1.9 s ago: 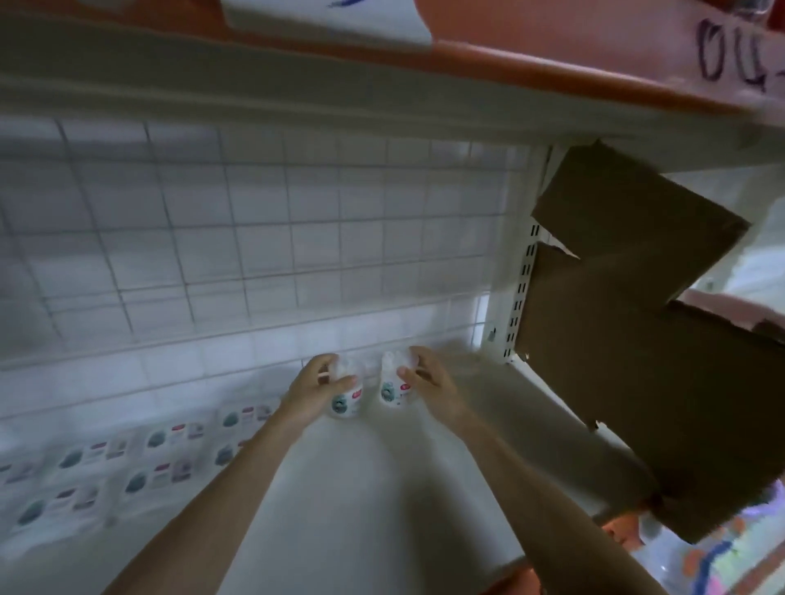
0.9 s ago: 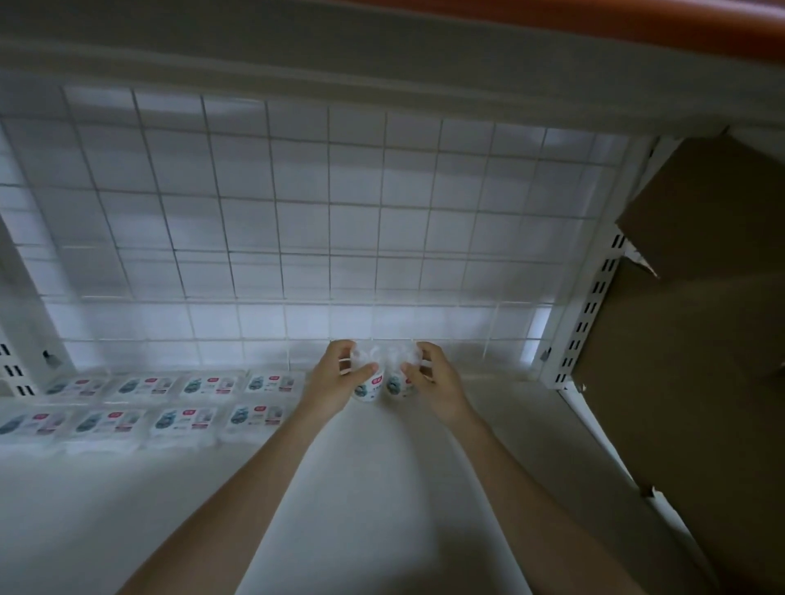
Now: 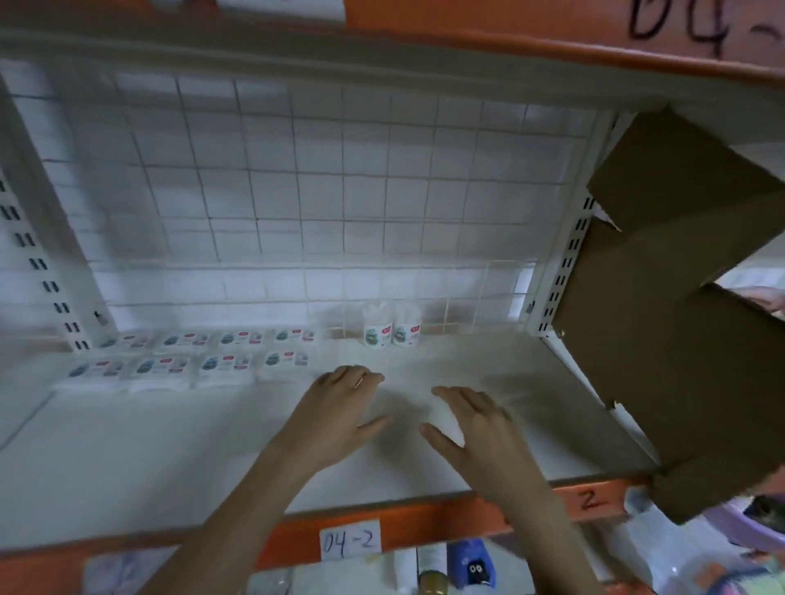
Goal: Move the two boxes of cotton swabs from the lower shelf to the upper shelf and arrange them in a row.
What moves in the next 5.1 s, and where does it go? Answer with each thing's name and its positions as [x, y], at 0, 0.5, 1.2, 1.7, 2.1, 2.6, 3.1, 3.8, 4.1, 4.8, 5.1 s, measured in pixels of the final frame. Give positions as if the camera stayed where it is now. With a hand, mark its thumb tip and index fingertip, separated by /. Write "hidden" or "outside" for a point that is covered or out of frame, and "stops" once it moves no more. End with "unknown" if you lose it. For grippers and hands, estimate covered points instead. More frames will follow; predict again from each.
left hand: [395, 407]/[386, 364] outside unknown
right hand: [419, 420]/[429, 384] outside unknown

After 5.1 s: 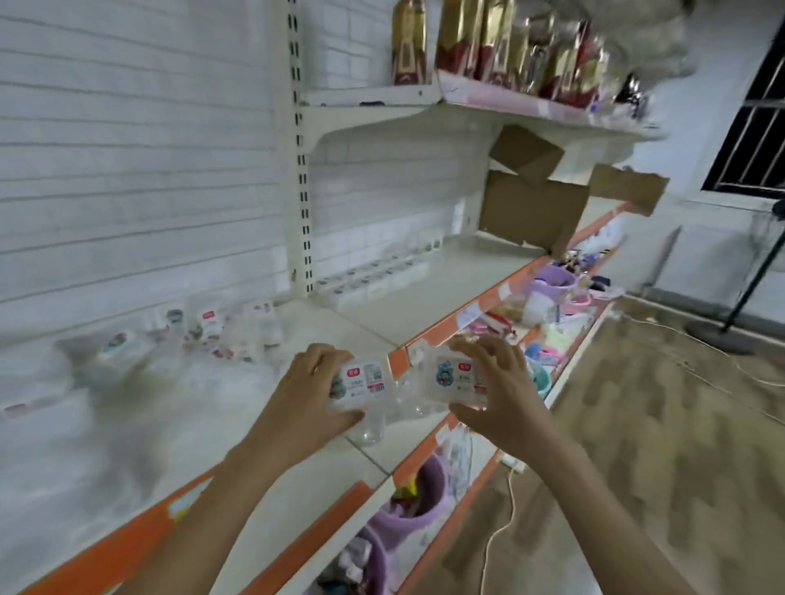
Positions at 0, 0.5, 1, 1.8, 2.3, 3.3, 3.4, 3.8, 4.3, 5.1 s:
clear rectangular swab box: [363, 382] [462, 338] [400, 296] [366, 300] stops
clear rectangular swab box: [454, 377] [534, 355] [475, 286] [387, 290] stops
left hand: [366, 411]/[353, 353] [466, 351]/[450, 312] [410, 305]/[389, 280] [385, 299]/[337, 295] [382, 302]/[337, 294] [442, 320]/[423, 314] [458, 329]/[439, 325] [489, 456]/[454, 452] outside outside
right hand: [450, 404]/[451, 342] [531, 369]/[528, 321] [476, 297]/[465, 266] [395, 295]/[378, 280] [394, 293]/[376, 277] [478, 300]/[461, 299] [489, 312]/[471, 311] [511, 400]/[484, 389] outside/[355, 593] outside

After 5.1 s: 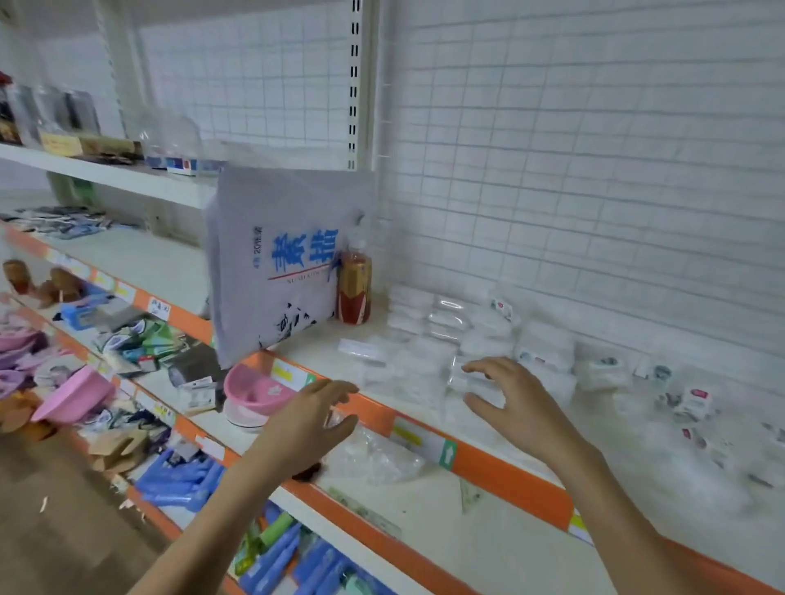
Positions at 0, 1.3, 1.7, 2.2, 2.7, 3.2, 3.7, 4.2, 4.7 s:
clear rectangular swab box: hidden [397, 282] [381, 284] [417, 314] [583, 404] outside outside outside outside
clear rectangular swab box: hidden [434, 300] [427, 295] [457, 340] [747, 508] hidden hidden outside outside
left hand: [361, 409]/[362, 381] [396, 277]/[398, 274] [380, 303]/[382, 280] [413, 336]/[420, 300] [573, 435]/[593, 380] outside outside outside outside
right hand: [460, 391]/[456, 365] [434, 284]/[433, 280] [411, 289]/[427, 282] [440, 358]/[464, 316] [728, 540]/[781, 474] unknown

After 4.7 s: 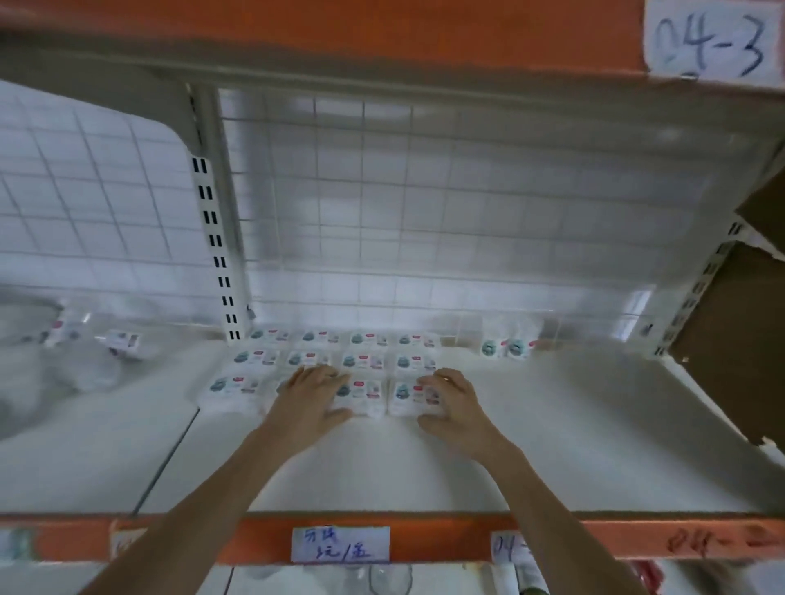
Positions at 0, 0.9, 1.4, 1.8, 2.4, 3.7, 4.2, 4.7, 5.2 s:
left hand: [353, 406]/[350, 370] [353, 413]/[353, 357] outside/[217, 564] outside unknown
right hand: [416, 421]/[419, 380] [403, 415]/[416, 359] outside/[316, 570] outside unknown

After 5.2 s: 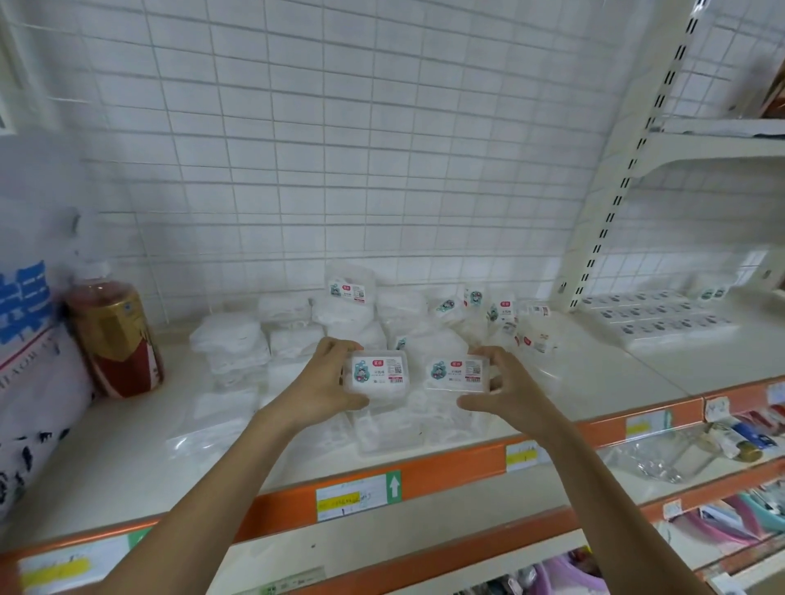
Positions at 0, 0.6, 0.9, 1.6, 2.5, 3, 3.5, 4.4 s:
clear rectangular swab box: [377, 373] [485, 396] [657, 479] outside [738, 331] [722, 345] [712, 345] [729, 342]
clear rectangular swab box: [456, 374] [577, 434] outside outside outside [747, 340] [753, 337] [755, 337]
left hand: [367, 397]/[364, 345] [481, 426]/[480, 365] [640, 503]/[635, 439] outside [740, 349]/[723, 317] [727, 357]/[704, 329] [717, 355]/[696, 332] [733, 354]/[710, 318]
right hand: [455, 400]/[467, 351] [581, 473]/[602, 416] outside outside outside [763, 352]/[737, 326] [763, 348]/[744, 323] [766, 349]/[747, 321]

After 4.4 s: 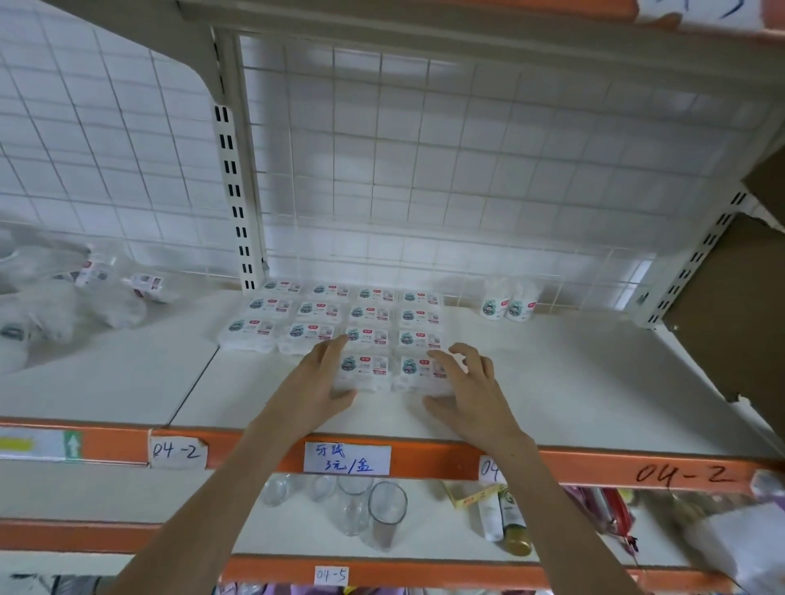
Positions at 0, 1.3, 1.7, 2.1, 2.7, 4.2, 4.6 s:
right hand: [425, 393]/[430, 348] outside outside outside outside outside outside

